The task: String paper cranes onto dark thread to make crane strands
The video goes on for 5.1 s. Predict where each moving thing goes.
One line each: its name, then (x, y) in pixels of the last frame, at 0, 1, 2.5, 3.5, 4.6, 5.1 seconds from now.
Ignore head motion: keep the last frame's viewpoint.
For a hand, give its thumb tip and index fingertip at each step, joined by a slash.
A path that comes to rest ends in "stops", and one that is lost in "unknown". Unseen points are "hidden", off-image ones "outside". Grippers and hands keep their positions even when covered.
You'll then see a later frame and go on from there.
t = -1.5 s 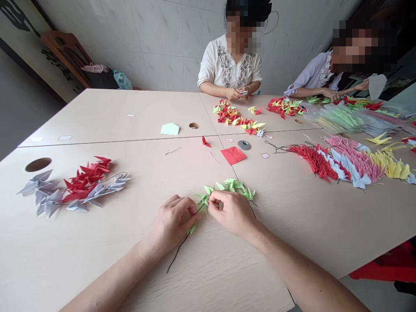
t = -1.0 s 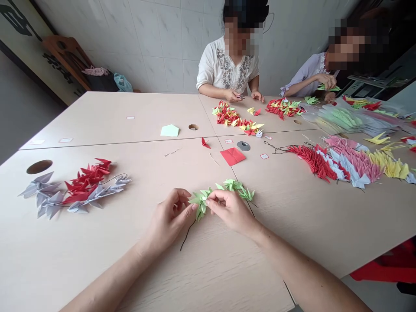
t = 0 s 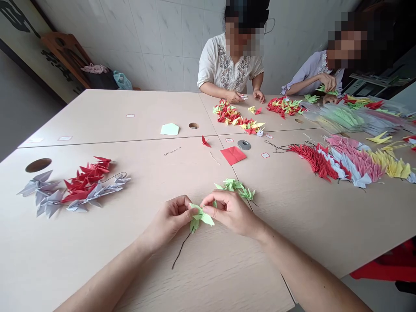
strand of light green paper cranes: (214, 199) (215, 197) (227, 186) (225, 185) (222, 188) (222, 188)
left hand: (202, 207)/(191, 213) (198, 201)/(192, 209) (198, 215)/(197, 212) (201, 210)/(194, 196) (200, 202)/(196, 211) (194, 201)/(192, 209)
right hand: (204, 209)/(204, 208) (206, 204)/(206, 203) (208, 203)/(210, 207) (209, 197)/(214, 203) (205, 202)/(207, 207) (205, 199)/(207, 206)

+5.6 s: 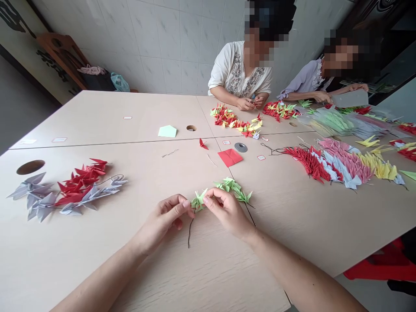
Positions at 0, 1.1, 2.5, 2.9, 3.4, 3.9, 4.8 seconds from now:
strand of light green paper cranes: (219, 188) (219, 190) (199, 185) (188, 174) (189, 175) (179, 179) (178, 182)
left hand: (191, 201)/(188, 212) (192, 205)/(184, 211) (159, 175)/(153, 177) (152, 154)/(147, 155) (199, 216)/(205, 220) (168, 218)/(175, 225) (161, 230)/(159, 206)
right hand: (204, 198)/(205, 208) (203, 199)/(202, 208) (247, 202)/(248, 205) (233, 194)/(233, 194) (213, 211)/(213, 219) (194, 210)/(186, 208) (181, 211)/(170, 212)

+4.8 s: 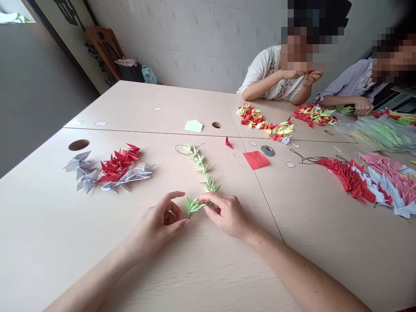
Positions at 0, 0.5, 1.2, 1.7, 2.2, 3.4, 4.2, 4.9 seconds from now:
left hand: (188, 220)/(185, 196) (191, 222)/(188, 217) (183, 214)/(183, 210) (182, 215)/(185, 210) (186, 214)/(185, 212) (188, 217)/(188, 212) (179, 214)/(175, 209) (186, 213)/(186, 212)
right hand: (207, 206)/(197, 204) (206, 209)/(195, 208) (209, 204)/(198, 206) (205, 208)/(203, 211) (201, 211)/(198, 212) (204, 207)/(198, 205) (209, 198)/(205, 200) (205, 206)/(201, 203)

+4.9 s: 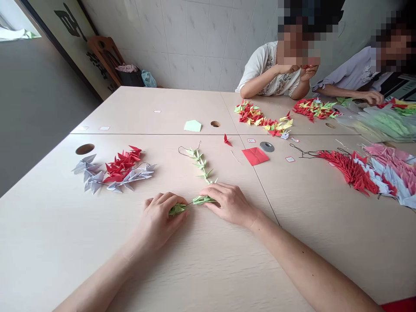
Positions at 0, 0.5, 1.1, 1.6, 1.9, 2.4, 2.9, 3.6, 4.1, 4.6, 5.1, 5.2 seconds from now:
left hand: (187, 209)/(187, 208) (192, 215)/(186, 203) (189, 213)/(186, 208) (184, 219)/(187, 203) (183, 211)/(182, 204) (180, 207)/(180, 207) (191, 207)/(194, 201) (189, 209)/(187, 206) (189, 211)/(185, 207) (198, 214)/(196, 198) (191, 209)/(189, 205) (186, 211)/(186, 209)
right hand: (205, 202)/(201, 198) (207, 200)/(201, 205) (205, 202)/(196, 197) (201, 200)/(198, 203) (204, 198)/(199, 199) (204, 197)/(201, 201) (203, 199)/(201, 200) (208, 198)/(202, 194) (210, 195)/(204, 195) (210, 197)/(203, 195) (210, 192)/(207, 190) (214, 188)/(210, 186)

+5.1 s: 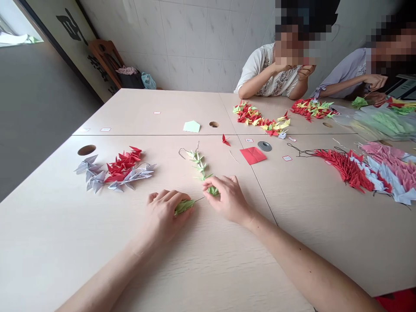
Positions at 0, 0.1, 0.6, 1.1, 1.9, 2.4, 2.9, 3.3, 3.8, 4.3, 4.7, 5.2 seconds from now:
strand of light green paper cranes: (205, 177) (205, 180) (200, 184) (201, 183) (203, 183) (201, 185) (201, 185) (201, 185) (197, 185) (198, 183) (196, 182) (198, 185)
left hand: (190, 206)/(188, 203) (185, 209)/(185, 207) (182, 218)/(179, 212) (185, 202)/(185, 205) (178, 235)/(186, 203) (177, 216)/(180, 210) (179, 214)/(173, 211) (185, 215)/(182, 208) (185, 212)/(181, 207) (185, 211)/(181, 207) (182, 210)/(180, 205) (187, 216)/(182, 202)
right hand: (209, 191)/(205, 189) (212, 186)/(208, 184) (207, 197)/(202, 198) (207, 195)/(204, 199) (196, 212)/(191, 202) (200, 206)/(199, 210) (200, 205)/(199, 213) (196, 207)/(194, 215) (195, 201)/(192, 202) (200, 199)/(202, 204) (200, 198)/(199, 200) (205, 194)/(202, 195)

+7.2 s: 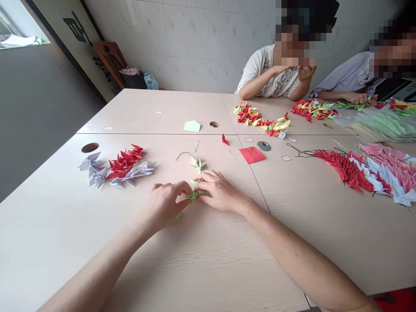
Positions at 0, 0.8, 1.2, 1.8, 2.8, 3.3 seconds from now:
strand of light green paper cranes: (194, 185) (203, 184) (203, 186) (201, 189) (196, 189) (196, 189)
left hand: (188, 199)/(189, 196) (181, 205)/(184, 196) (183, 211)/(187, 200) (179, 214)/(177, 211) (184, 206)/(182, 203) (187, 203)/(185, 197)
right hand: (198, 196)/(193, 195) (199, 203)/(184, 199) (195, 211)/(192, 206) (195, 201)/(204, 203) (193, 192)/(199, 198) (191, 192)/(195, 199)

